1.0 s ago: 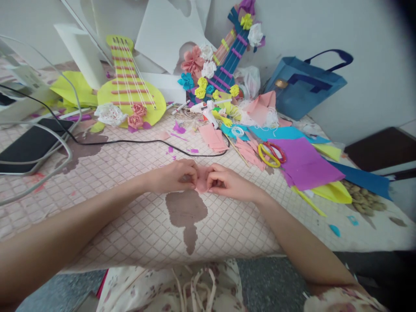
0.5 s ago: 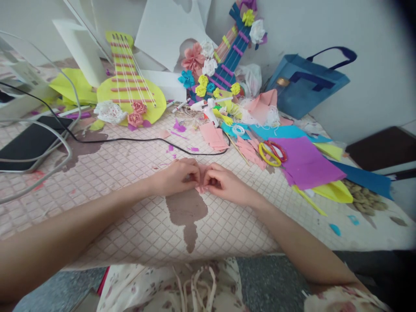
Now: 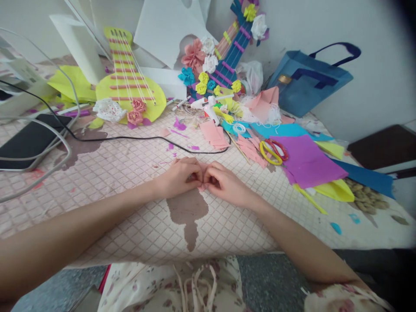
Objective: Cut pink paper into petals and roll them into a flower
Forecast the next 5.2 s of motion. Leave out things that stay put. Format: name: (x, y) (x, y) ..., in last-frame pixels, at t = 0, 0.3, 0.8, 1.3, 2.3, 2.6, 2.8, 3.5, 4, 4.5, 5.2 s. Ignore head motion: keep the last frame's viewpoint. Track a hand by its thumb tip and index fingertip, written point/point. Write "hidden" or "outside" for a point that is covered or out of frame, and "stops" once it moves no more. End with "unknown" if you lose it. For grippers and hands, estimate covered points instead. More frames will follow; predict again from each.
left hand: (201, 182)/(200, 185) (202, 183)/(200, 185) (199, 182)/(197, 184) (197, 185)/(198, 188) (203, 186)/(199, 184) (205, 186)/(200, 183) (204, 186)/(197, 183) (201, 187)/(198, 186) (201, 203)/(198, 185) (201, 186)/(200, 184) (205, 182)/(201, 180)
right hand: (209, 185)/(208, 187) (207, 185)/(207, 187) (209, 185)/(207, 187) (210, 186)/(208, 187) (208, 185)/(207, 187) (207, 185)/(207, 187) (207, 186)/(206, 185) (206, 188)/(207, 188) (202, 191)/(207, 187) (201, 188)/(205, 186) (203, 188)/(204, 179)

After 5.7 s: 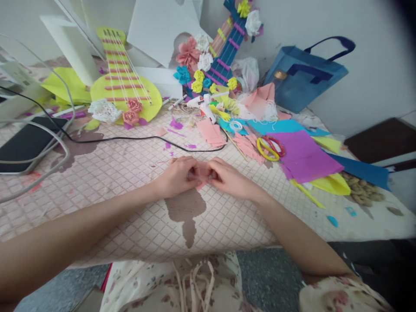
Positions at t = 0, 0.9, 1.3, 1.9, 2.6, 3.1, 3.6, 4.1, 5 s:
small pink crepe paper square: (202, 173) (200, 176) (199, 176) (199, 174) (203, 154) (202, 170) (197, 173) (199, 173) (202, 177)
left hand: (199, 181)/(198, 177) (198, 179)/(197, 177) (194, 180)/(198, 173) (194, 168)/(197, 163) (195, 162)/(194, 157) (197, 164)/(193, 164) (194, 164)/(192, 157) (189, 174)/(200, 167) (192, 188)/(193, 186)
right hand: (212, 180)/(208, 178) (196, 188)/(200, 175) (195, 189)/(202, 176) (204, 165)/(205, 164) (213, 151)/(216, 154) (205, 169)/(206, 159) (205, 177)/(201, 169) (210, 172)/(205, 170) (209, 184)/(209, 182)

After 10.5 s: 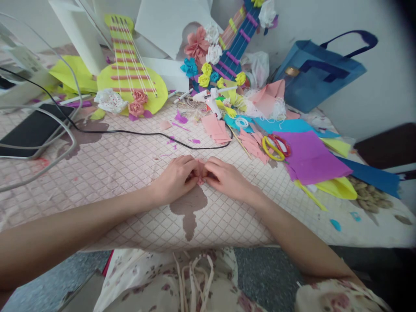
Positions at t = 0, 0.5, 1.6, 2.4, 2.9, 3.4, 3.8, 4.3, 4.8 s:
left hand: (196, 177)/(198, 178) (198, 180)/(198, 181) (196, 178)/(200, 182) (202, 179)/(199, 174) (202, 180)/(199, 173) (201, 180)/(200, 167) (203, 183)/(201, 158) (202, 187)/(207, 152) (202, 186)/(209, 150)
right hand: (206, 178)/(205, 179) (206, 180)/(205, 180) (201, 181)/(203, 178) (208, 177)/(206, 174) (207, 177)/(205, 175) (213, 162)/(213, 165) (209, 161)/(207, 159) (211, 163)/(209, 162) (211, 164)/(213, 163)

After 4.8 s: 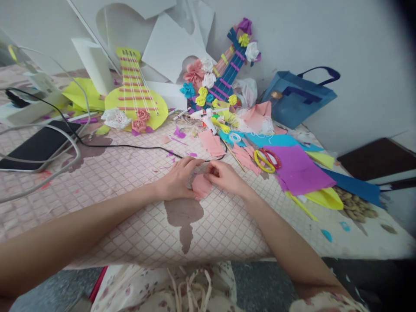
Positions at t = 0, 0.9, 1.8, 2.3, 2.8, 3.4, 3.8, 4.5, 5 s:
small pink crepe paper square: (202, 185) (197, 174) (196, 178) (197, 178) (198, 175) (193, 174) stops
left hand: (199, 197)/(205, 164) (195, 172)/(190, 175) (191, 180)/(187, 174) (191, 179)/(185, 175) (190, 181)/(191, 177) (186, 180)/(190, 169) (188, 177)/(189, 179) (186, 179)/(184, 180) (185, 179)/(182, 181)
right hand: (207, 176)/(209, 176) (206, 171)/(211, 166) (205, 178)/(210, 174) (206, 178)/(209, 175) (208, 178)/(207, 175) (210, 181)/(202, 178) stops

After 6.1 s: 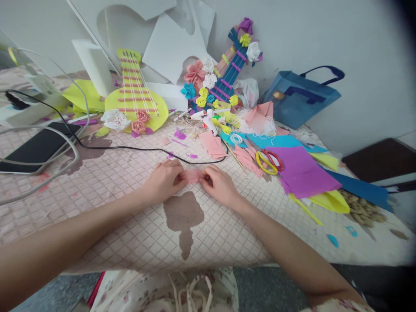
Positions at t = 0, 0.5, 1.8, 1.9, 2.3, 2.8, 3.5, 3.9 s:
left hand: (185, 180)/(181, 183) (184, 180)/(181, 183) (193, 179)/(185, 180) (194, 179)/(185, 180) (182, 178)/(184, 175) (183, 171)/(184, 168) (186, 174)/(186, 172) (185, 174)/(188, 171)
right hand: (203, 180)/(203, 182) (203, 180)/(203, 182) (198, 179)/(200, 180) (198, 179)/(200, 180) (203, 180)/(200, 178) (208, 174)/(207, 173) stops

